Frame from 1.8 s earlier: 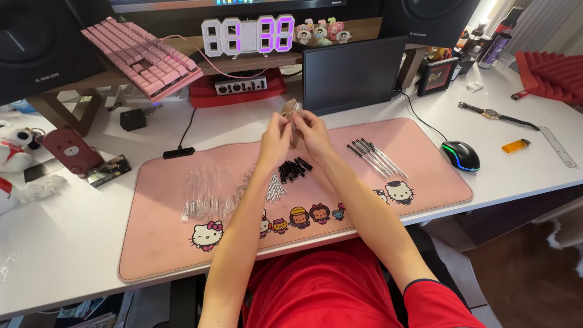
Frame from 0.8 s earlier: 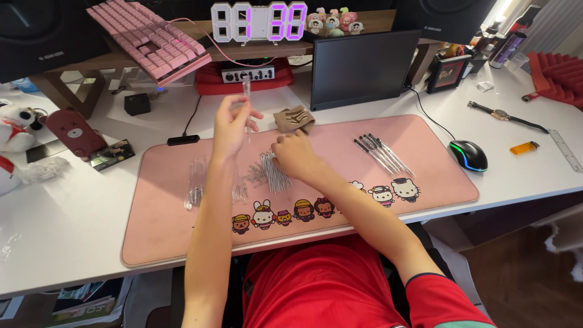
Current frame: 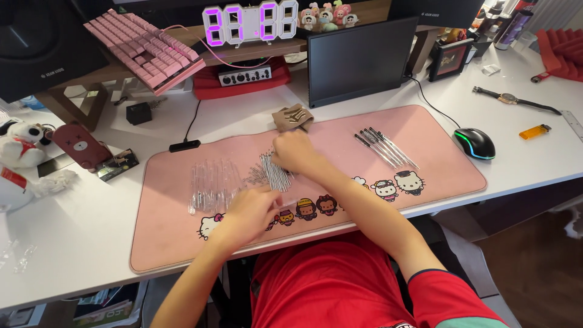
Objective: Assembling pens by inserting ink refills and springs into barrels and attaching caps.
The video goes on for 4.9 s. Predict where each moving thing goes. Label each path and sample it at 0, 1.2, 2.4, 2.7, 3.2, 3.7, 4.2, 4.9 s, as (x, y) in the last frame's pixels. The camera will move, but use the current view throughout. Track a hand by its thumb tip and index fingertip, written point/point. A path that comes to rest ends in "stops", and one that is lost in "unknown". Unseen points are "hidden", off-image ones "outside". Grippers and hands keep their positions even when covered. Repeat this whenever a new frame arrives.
brown patterned cloth: (292, 118) (280, 121) (280, 114) (282, 108) (287, 108) stops
white ink refill: hidden (255, 106) (281, 104) (280, 111) (280, 117) (280, 117) (278, 115) (242, 106)
left hand: (277, 213)/(276, 208) (261, 118)/(259, 117) (278, 126)/(279, 122) (277, 125)/(276, 123) (278, 126)/(278, 124) (276, 125)/(277, 123) (272, 122)/(273, 118) (242, 104)/(249, 102)
right hand: (276, 155)/(281, 152) (286, 131)/(272, 124) (275, 112)/(276, 116) (282, 104)/(282, 115) (285, 103)/(287, 113) (287, 103)/(287, 112) (286, 100)/(286, 111) (290, 96)/(291, 107)

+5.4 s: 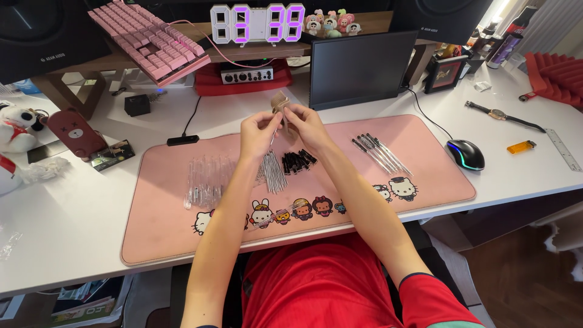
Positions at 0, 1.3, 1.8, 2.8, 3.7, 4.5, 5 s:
brown patterned cloth: (282, 109) (292, 109) (277, 129) (285, 118) stops
white ink refill: (275, 130) (281, 116) (224, 86) (249, 239) (261, 274) (272, 269) (284, 270)
left hand: (281, 113)/(281, 116) (278, 123)/(279, 120) (235, 113)/(239, 99) (275, 241)/(288, 253) (241, 257)/(250, 258) (287, 248)/(312, 232) (290, 250)/(315, 227)
right hand: (281, 108)/(277, 115) (294, 101)/(289, 106) (274, 135)/(273, 120) (299, 214)/(293, 197) (304, 221)/(298, 209) (305, 219)/(296, 209) (309, 214)/(299, 204)

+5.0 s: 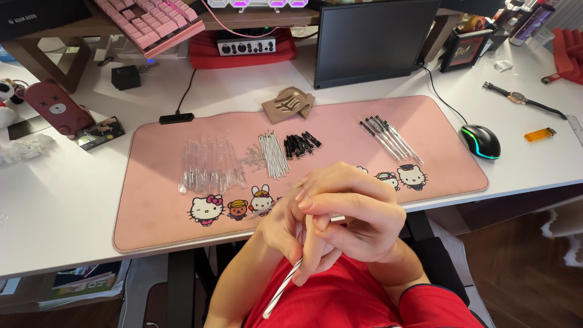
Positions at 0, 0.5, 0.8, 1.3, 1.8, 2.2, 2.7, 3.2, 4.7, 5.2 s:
clear pen barrel: (290, 190) (290, 190) (290, 190) (290, 190) hidden hidden hidden (280, 132) (276, 146) (275, 140)
white ink refill: (288, 281) (318, 265) (342, 136) (321, 112) (317, 76) (316, 81) (314, 77) (322, 92) (308, 103) (288, 119)
left hand: (295, 255)/(325, 235) (307, 237)/(328, 170) (318, 147)/(312, 124) (309, 129)/(301, 119) (290, 183)/(283, 182) (308, 202)/(298, 192) (295, 160)/(292, 158) (287, 117)/(290, 114) (293, 121)/(295, 129) (289, 112)/(293, 120)
right hand: (318, 220)/(307, 207) (330, 184)/(316, 172) (368, 119)/(350, 103) (337, 90)/(325, 90) (345, 62)/(329, 63) (346, 70)/(332, 74) (340, 70)/(329, 67) (338, 76)/(339, 66) (327, 82)/(331, 73) (303, 99)/(303, 96)

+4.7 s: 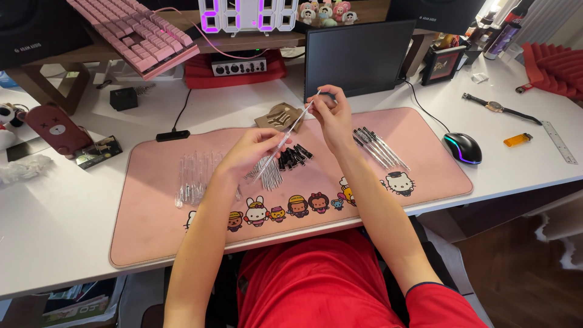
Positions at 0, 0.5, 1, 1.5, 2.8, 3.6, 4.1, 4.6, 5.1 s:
brown patterned cloth: (280, 118) (280, 118) (280, 118) (280, 118) (280, 118) (280, 118) (280, 118) (280, 118) (267, 121)
clear pen barrel: (271, 159) (269, 153) (267, 152) (266, 152) (310, 192) (298, 196) stops
white ink refill: (300, 118) (281, 133) (271, 146) (268, 149) hidden hidden hidden hidden hidden
black pen cap: hidden hidden hidden hidden hidden hidden hidden (269, 117) (256, 118)
left hand: (285, 135)/(288, 142) (282, 126)/(285, 133) (279, 125)/(283, 130) (278, 124)/(282, 129) (323, 192)/(323, 189) (306, 148)/(307, 152) (283, 131)/(282, 130) (271, 122)/(274, 125) (249, 126)/(247, 123)
right hand: (316, 98)/(320, 89) (294, 114)/(295, 111) (285, 119)/(284, 118) (284, 121)/(281, 120) (301, 147)/(307, 145) (304, 145)/(306, 143) (297, 121)/(298, 121) (280, 104)/(278, 110) (269, 130)/(269, 127)

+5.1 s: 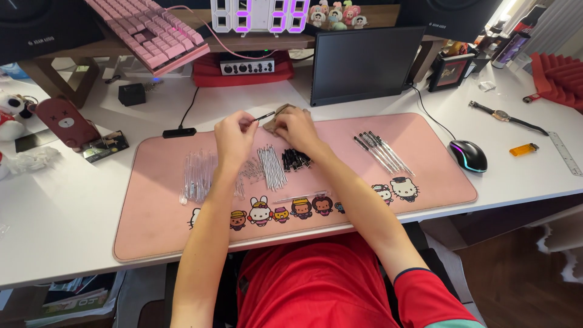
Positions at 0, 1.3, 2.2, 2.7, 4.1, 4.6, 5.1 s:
brown patterned cloth: (277, 120) (284, 115) (285, 115) (297, 113) (299, 120) stops
black pen cap: (264, 117) (275, 119) (276, 117) (264, 99) (290, 111) stops
left hand: (257, 124)/(255, 121) (269, 121)/(270, 122) (273, 121)/(272, 117) (253, 97)/(255, 95) (291, 118)/(283, 114) (282, 116)/(285, 117) (284, 114)/(284, 117)
right hand: (276, 130)/(276, 126) (283, 120)/(285, 118) (284, 118)/(285, 114) (298, 105)/(301, 99) (294, 108)/(291, 106) stops

